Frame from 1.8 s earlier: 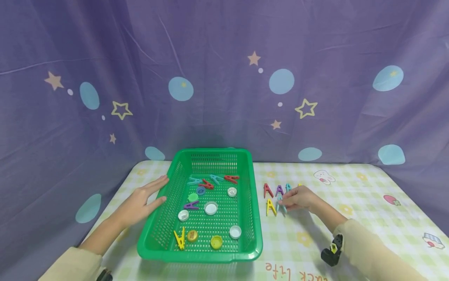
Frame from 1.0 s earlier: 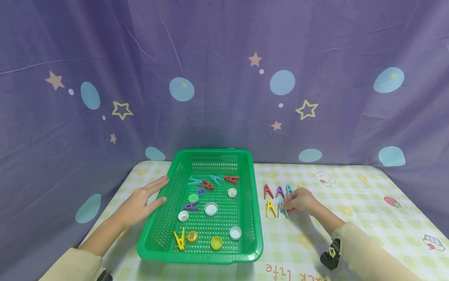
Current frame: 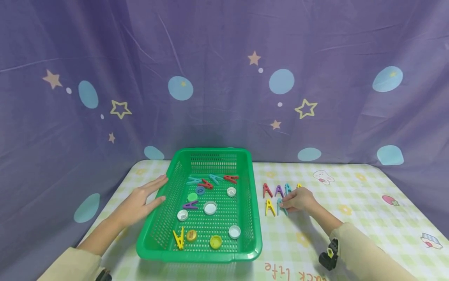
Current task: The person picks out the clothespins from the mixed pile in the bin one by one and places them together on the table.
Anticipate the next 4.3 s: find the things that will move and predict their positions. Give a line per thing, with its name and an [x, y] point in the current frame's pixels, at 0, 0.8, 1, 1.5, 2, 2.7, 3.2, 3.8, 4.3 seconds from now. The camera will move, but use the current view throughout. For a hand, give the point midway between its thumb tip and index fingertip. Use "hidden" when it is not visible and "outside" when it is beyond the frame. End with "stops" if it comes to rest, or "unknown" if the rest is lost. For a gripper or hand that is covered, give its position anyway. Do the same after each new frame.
yellow clothespin: [180, 239] [180, 239] [180, 239] [180, 239] [180, 239] [180, 240] [188, 231] [191, 229] [188, 218]
right hand: [277, 205] [266, 180] [257, 173] [221, 171] [185, 189] [172, 239] [182, 226] [190, 224] [189, 219]

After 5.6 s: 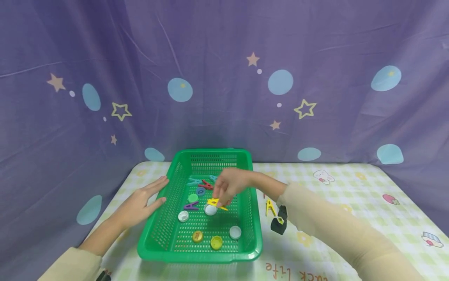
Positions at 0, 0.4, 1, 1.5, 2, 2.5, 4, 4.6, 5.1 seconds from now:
yellow clothespin: [216, 203] [227, 198] [254, 194] [278, 198] [294, 201] stops
right hand: [212, 203] [222, 197] [248, 195] [272, 198] [288, 200] [289, 203] [280, 184] [239, 165] [214, 169]

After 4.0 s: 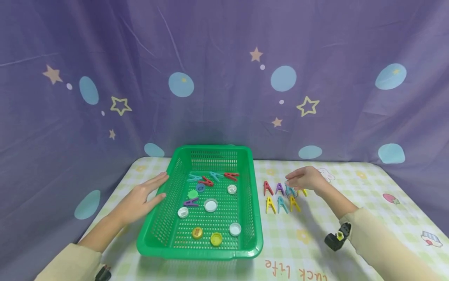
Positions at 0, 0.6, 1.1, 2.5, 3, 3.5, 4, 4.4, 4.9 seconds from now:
purple clothespin: [191, 203] [191, 203] [191, 203] [187, 205] [195, 207] [196, 206] [194, 201] [200, 196] [213, 188]
right hand: [280, 182] [240, 162] [214, 166] [183, 206] [191, 210] [194, 210] [189, 202] [195, 197] [210, 190]

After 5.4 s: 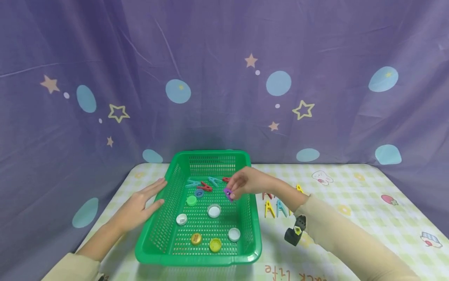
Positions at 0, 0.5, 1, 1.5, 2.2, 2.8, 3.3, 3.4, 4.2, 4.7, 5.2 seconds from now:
purple clothespin: [229, 194] [253, 186] [280, 195] [301, 205] [305, 205] stops
right hand: [224, 195] [249, 187] [277, 195] [296, 206] [301, 206] [300, 207] [301, 205] [302, 202] [264, 172] [230, 164] [211, 168]

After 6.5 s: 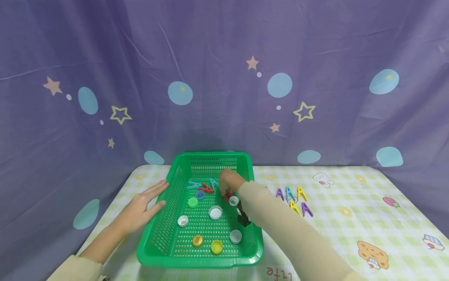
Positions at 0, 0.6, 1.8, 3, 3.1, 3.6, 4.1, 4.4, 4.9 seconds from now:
red clothespin: [229, 194] [224, 193] [231, 186] [263, 201] [267, 204] [276, 221] [275, 229] stops
right hand: [219, 193] [214, 194] [220, 183] [253, 196] [257, 198] [267, 216] [267, 226] stops

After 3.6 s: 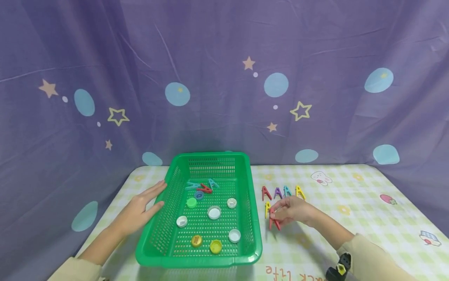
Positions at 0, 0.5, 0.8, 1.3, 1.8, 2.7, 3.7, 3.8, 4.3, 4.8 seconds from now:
red clothespin: [274, 220] [273, 228] stops
right hand: [265, 215] [266, 225] [265, 225] [267, 222] [262, 198] [238, 178] [224, 178] [222, 178] [209, 178] [200, 181]

